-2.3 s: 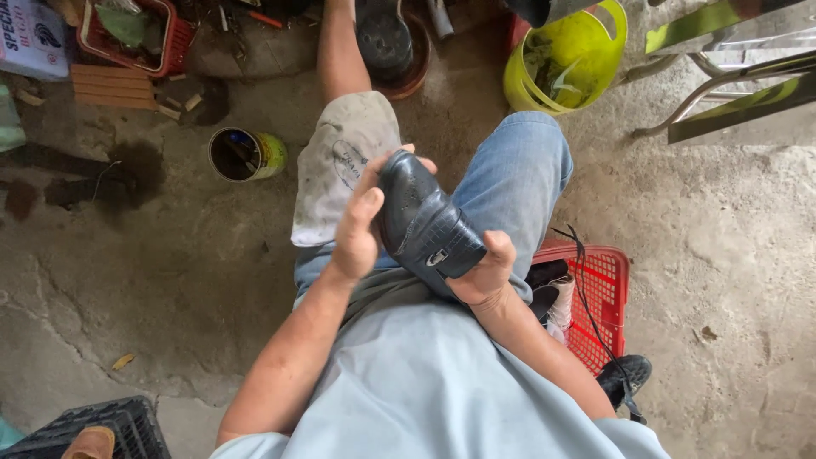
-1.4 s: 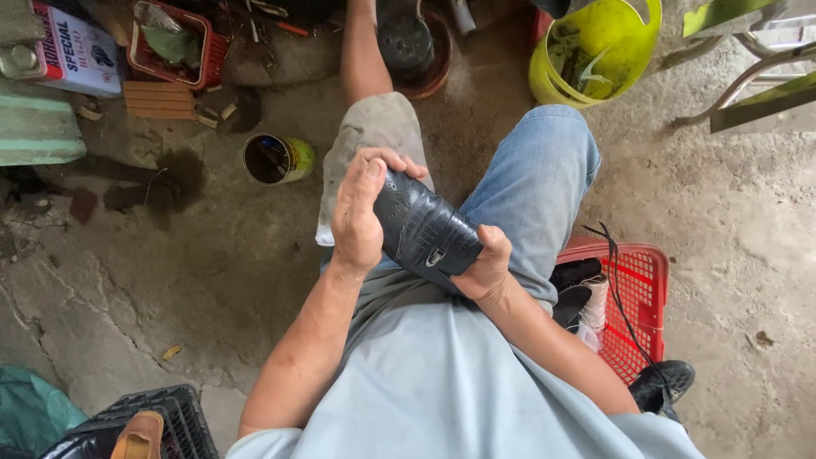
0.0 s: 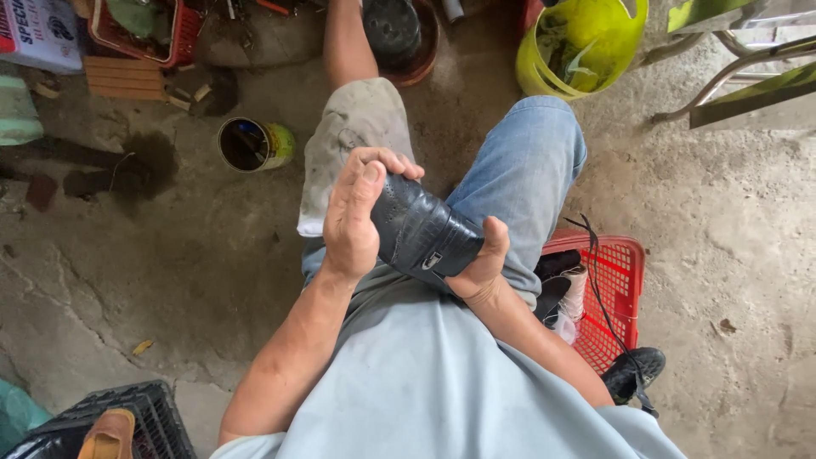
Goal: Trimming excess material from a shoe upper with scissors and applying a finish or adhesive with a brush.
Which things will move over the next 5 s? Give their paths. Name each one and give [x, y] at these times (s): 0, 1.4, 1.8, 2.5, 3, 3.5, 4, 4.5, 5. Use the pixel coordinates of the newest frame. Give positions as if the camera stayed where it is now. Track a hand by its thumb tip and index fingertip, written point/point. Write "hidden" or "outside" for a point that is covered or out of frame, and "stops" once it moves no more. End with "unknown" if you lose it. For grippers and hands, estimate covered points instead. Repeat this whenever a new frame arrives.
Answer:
black leather loafer: [425, 232] [415, 230] [411, 230] [346, 227] [265, 278] [165, 344] [136, 313] [97, 330] [66, 352]
left hand: [371, 166]/[398, 172] [361, 160]/[390, 169] [356, 161]/[386, 169] [180, 175]/[227, 145] outside/[7, 164] outside outside outside outside
right hand: [496, 215]/[436, 209] [473, 188]/[411, 209] [467, 225]/[425, 233] [346, 353]/[333, 282] [458, 354]/[408, 211] [302, 298]/[245, 293] [208, 241]/[132, 205] [142, 274]/[76, 227] [121, 294]/[46, 244]

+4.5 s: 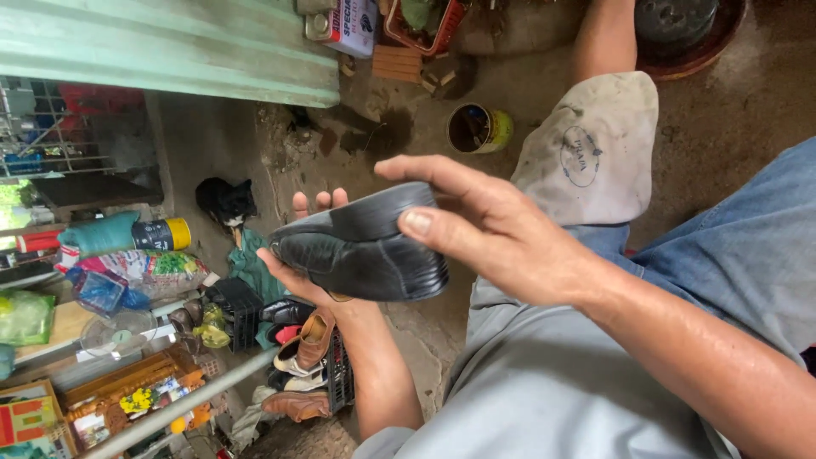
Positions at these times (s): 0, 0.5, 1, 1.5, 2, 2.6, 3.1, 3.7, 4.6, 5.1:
black leather loafer: [361, 249] [344, 256] [356, 247] [374, 196] [388, 212] [412, 196] [386, 210] [430, 191] [531, 179] [594, 149]
left hand: [263, 253]/[301, 199] [278, 234]/[314, 187] [277, 233]/[312, 188] [282, 242]/[312, 206] [292, 239]/[315, 199] [299, 228]/[333, 189] [285, 223]/[311, 214] [295, 216]/[337, 185] unknown
right hand: [412, 220]/[379, 176] [401, 232]/[366, 184] [416, 217]/[380, 170] [503, 186]/[485, 164] [418, 278]/[400, 265] [425, 250]/[413, 243] [463, 269]/[453, 276] [487, 282]/[432, 255] [468, 277]/[431, 178] [508, 223]/[469, 151]

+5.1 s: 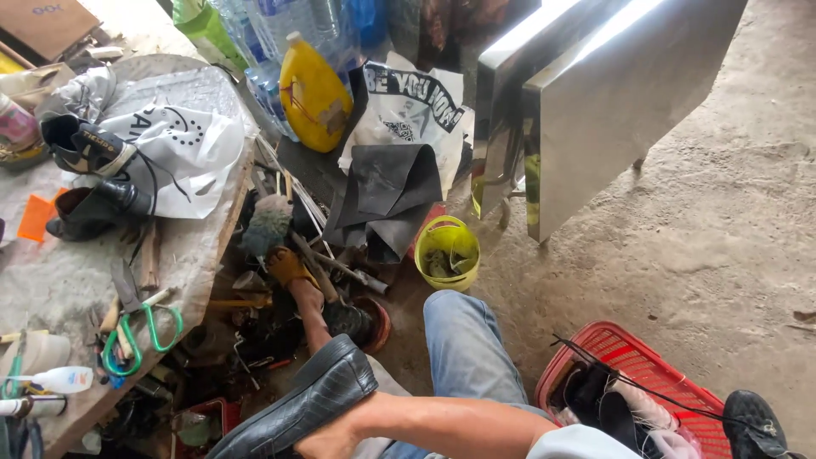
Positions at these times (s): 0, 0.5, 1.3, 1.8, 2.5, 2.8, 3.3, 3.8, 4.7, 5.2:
black leather loafer: [300, 405] [303, 417] [334, 429] [360, 420] [364, 411] [362, 410] [360, 411] [353, 433] outside [328, 440]
triangular dark rubber scrap: hidden hidden hidden hidden hidden hidden hidden hidden [379, 441] [407, 354]
right hand: outside outside [373, 408]/[365, 426] [388, 383]/[369, 411] [393, 374]/[364, 395] [393, 373]/[359, 392] [385, 377]/[361, 394] [374, 408]/[354, 426] [387, 431]/[375, 426] [422, 351]/[415, 347]

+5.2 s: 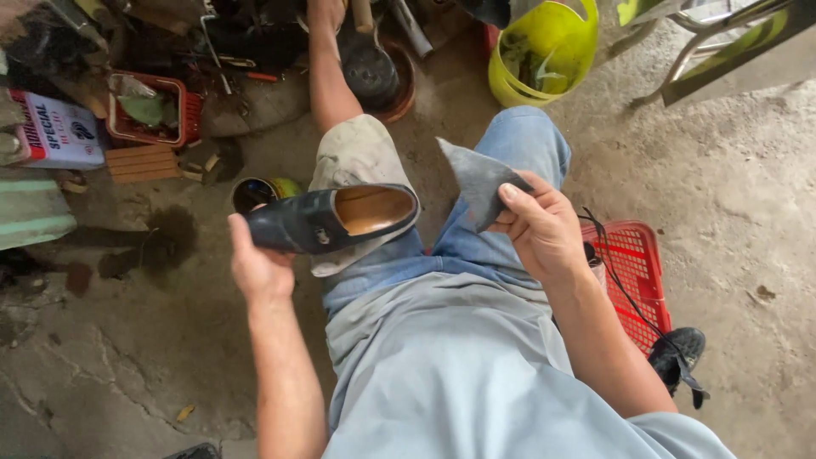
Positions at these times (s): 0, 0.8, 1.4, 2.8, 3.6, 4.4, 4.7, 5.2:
triangular dark rubber scrap: [482, 182] [445, 202] [476, 188] [431, 174] [437, 229] [424, 203] [446, 194] [416, 195]
left hand: [232, 218]/[257, 212] [255, 195]/[258, 187] [448, 191]/[466, 154] [427, 163]/[421, 189] [448, 221]/[449, 228] [411, 187]/[414, 195] [379, 180]/[387, 167] [430, 192]/[426, 200]
right hand: [506, 191]/[497, 179] [467, 188]/[463, 201] [477, 185]/[465, 179] [507, 156]/[477, 137] [562, 94]/[529, 99] [438, 208]/[436, 209] [458, 200]/[451, 203] [415, 235]/[416, 174]

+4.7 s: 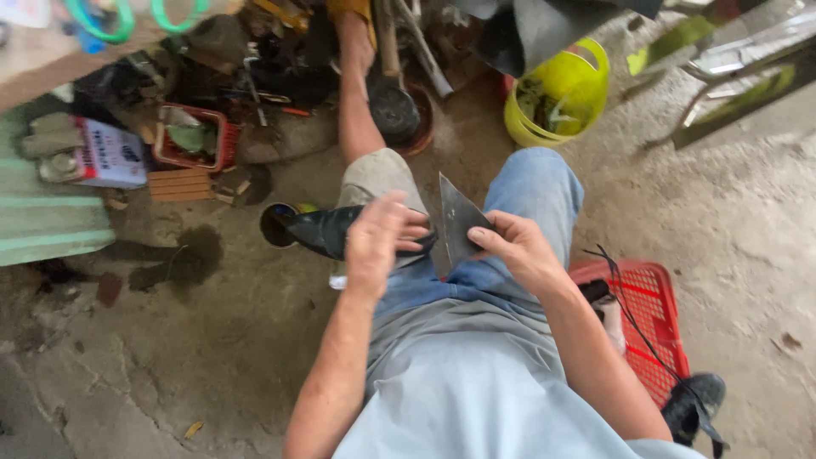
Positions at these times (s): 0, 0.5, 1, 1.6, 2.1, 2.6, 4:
black leather loafer: [334, 231] [334, 231] [334, 231] [357, 231] [361, 253] [366, 331] [357, 316]
triangular dark rubber scrap: [460, 224] [441, 220] [474, 218] [451, 229] [504, 267] [540, 339] [589, 236]
left hand: [399, 209]/[406, 197] [445, 222]/[441, 229] [272, 238]/[272, 230] [265, 215]/[298, 216] [268, 217]/[299, 217] [256, 256]/[291, 246] [218, 361]/[272, 344]
right hand: [471, 230]/[465, 233] [429, 261]/[433, 205] [470, 228]/[461, 214] [446, 218]/[434, 210] [503, 301]/[477, 306] [551, 404]/[519, 417] [635, 277]/[639, 260]

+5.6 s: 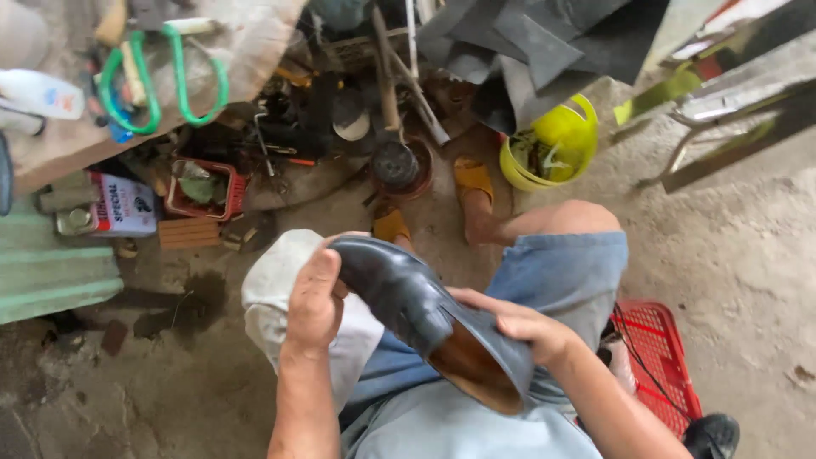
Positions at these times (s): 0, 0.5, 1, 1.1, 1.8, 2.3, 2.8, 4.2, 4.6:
black leather loafer: [431, 321] [520, 279] [593, 243] [602, 181] [587, 40] stops
black round jar: [395, 164] [393, 167] [396, 172] [395, 171] [393, 205] [376, 282] [426, 267] [420, 254] [420, 255]
left hand: [329, 241]/[364, 231] [404, 167]/[376, 153] [421, 165]/[383, 144] [419, 169]/[383, 145] [424, 214]/[382, 157] [408, 348]/[363, 262] [445, 330]/[450, 261] [431, 279]/[410, 229] [431, 276]/[402, 230]

